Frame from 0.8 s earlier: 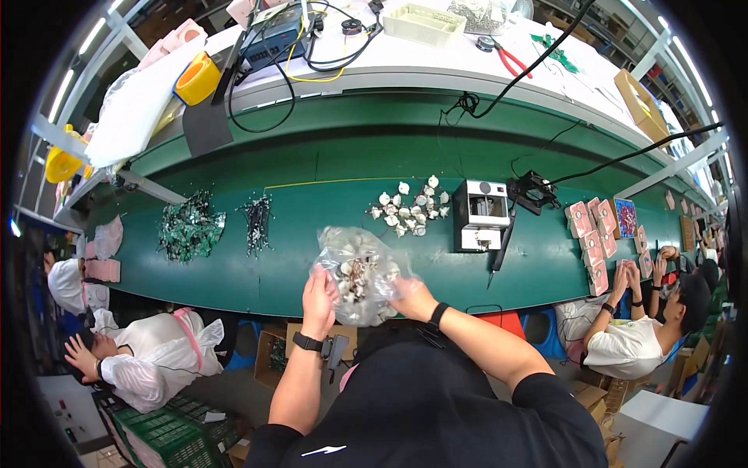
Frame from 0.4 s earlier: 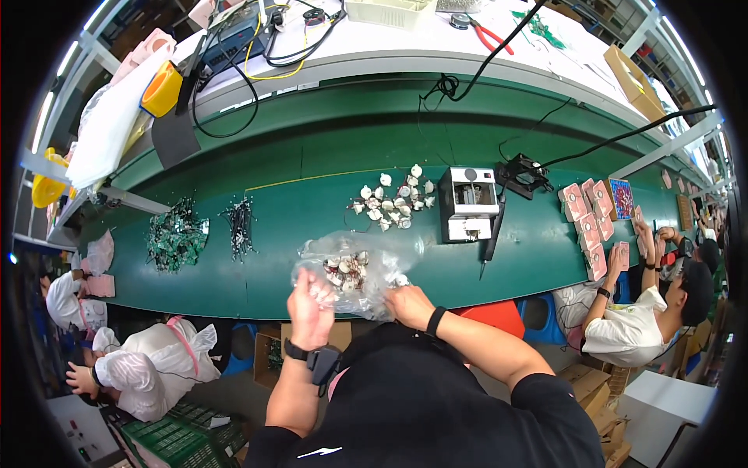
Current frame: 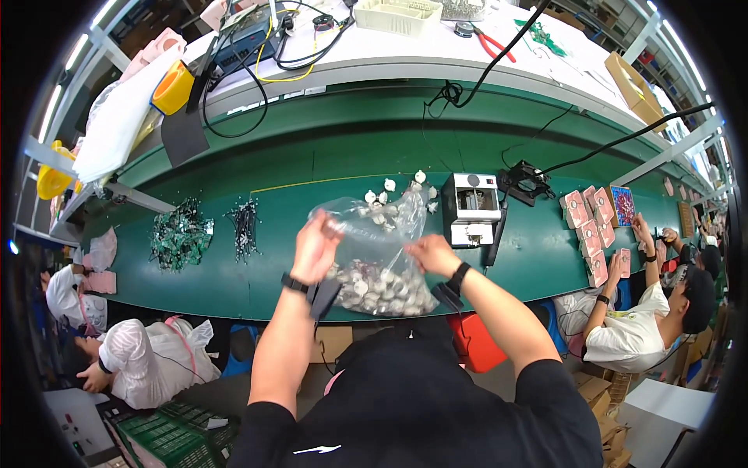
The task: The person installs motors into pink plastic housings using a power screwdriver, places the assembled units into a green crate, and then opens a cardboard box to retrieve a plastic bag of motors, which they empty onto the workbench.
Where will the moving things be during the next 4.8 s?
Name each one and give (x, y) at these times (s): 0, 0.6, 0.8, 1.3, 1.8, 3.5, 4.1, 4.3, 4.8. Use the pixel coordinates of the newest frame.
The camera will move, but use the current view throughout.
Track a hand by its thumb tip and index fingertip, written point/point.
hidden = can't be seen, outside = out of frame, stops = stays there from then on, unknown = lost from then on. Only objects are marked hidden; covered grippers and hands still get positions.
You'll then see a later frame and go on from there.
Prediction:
clear plastic bag: (374, 252) (376, 248) (376, 246) (379, 242) (383, 244) (381, 199) (392, 195) (430, 170) (538, 381)
bunch of small white motors: (381, 288) (368, 274) (369, 270) (380, 268) (381, 254) (384, 226) stops
left hand: (322, 215)/(328, 218) (323, 290)/(313, 284) (323, 295)/(321, 301) (325, 296)/(323, 300) (309, 253)/(314, 262) (280, 171)/(284, 177) (373, 283)/(368, 292) (407, 302)/(401, 308) (424, 263)/(425, 270)
right hand: (410, 251)/(415, 260) (438, 290)/(441, 288) (430, 300)/(436, 298) (436, 293)/(442, 293) (455, 252)/(456, 264) (476, 164)/(481, 178) (506, 170)/(506, 185) (588, 204)/(576, 214) (603, 431)/(596, 444)

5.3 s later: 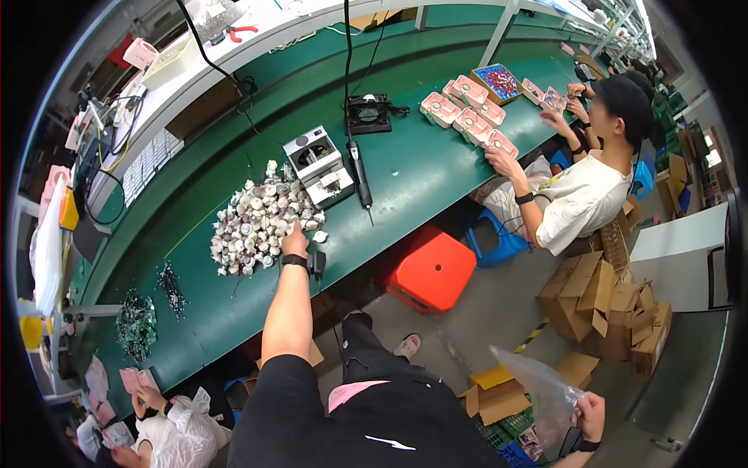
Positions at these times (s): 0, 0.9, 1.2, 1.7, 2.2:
clear plastic bag: (545, 394) (466, 406) (457, 404) (465, 413) (463, 411)
bunch of small white motors: (264, 222) (260, 220) (259, 212) (286, 223) (264, 219)
left hand: (301, 224)/(302, 230) (310, 235)/(317, 218) (313, 225)/(312, 222) (279, 170)/(282, 160) (282, 192)/(279, 178)
right hand: (581, 396)/(579, 409) (512, 416)/(506, 426) (501, 417)/(495, 427) (506, 430)/(499, 440) (505, 417)/(498, 426)

